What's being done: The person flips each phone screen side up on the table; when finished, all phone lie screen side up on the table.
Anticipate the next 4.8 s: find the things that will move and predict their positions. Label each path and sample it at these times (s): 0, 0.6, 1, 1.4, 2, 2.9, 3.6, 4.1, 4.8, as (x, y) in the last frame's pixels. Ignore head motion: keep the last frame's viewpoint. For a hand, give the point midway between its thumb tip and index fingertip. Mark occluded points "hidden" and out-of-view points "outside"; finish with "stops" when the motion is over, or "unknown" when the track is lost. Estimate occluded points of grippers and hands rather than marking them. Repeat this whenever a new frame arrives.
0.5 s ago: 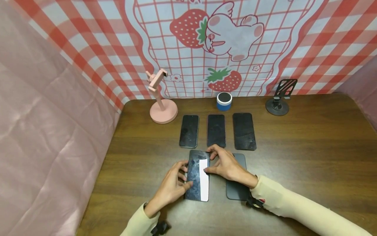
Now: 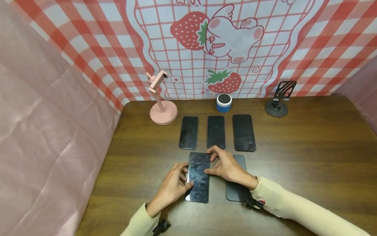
left hand: (191, 174) (193, 169) (205, 168) (221, 170) (240, 176) (247, 187) (248, 185) stops
right hand: (206, 162) (210, 161) (221, 158) (233, 158) (245, 157) (243, 158) (244, 157) (243, 154) (242, 157)

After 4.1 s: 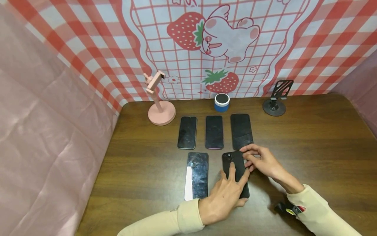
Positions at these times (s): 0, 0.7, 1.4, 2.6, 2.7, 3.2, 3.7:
left hand: (248, 184) (248, 183) (237, 177) (222, 172) stops
right hand: (241, 153) (240, 157) (236, 161) stops

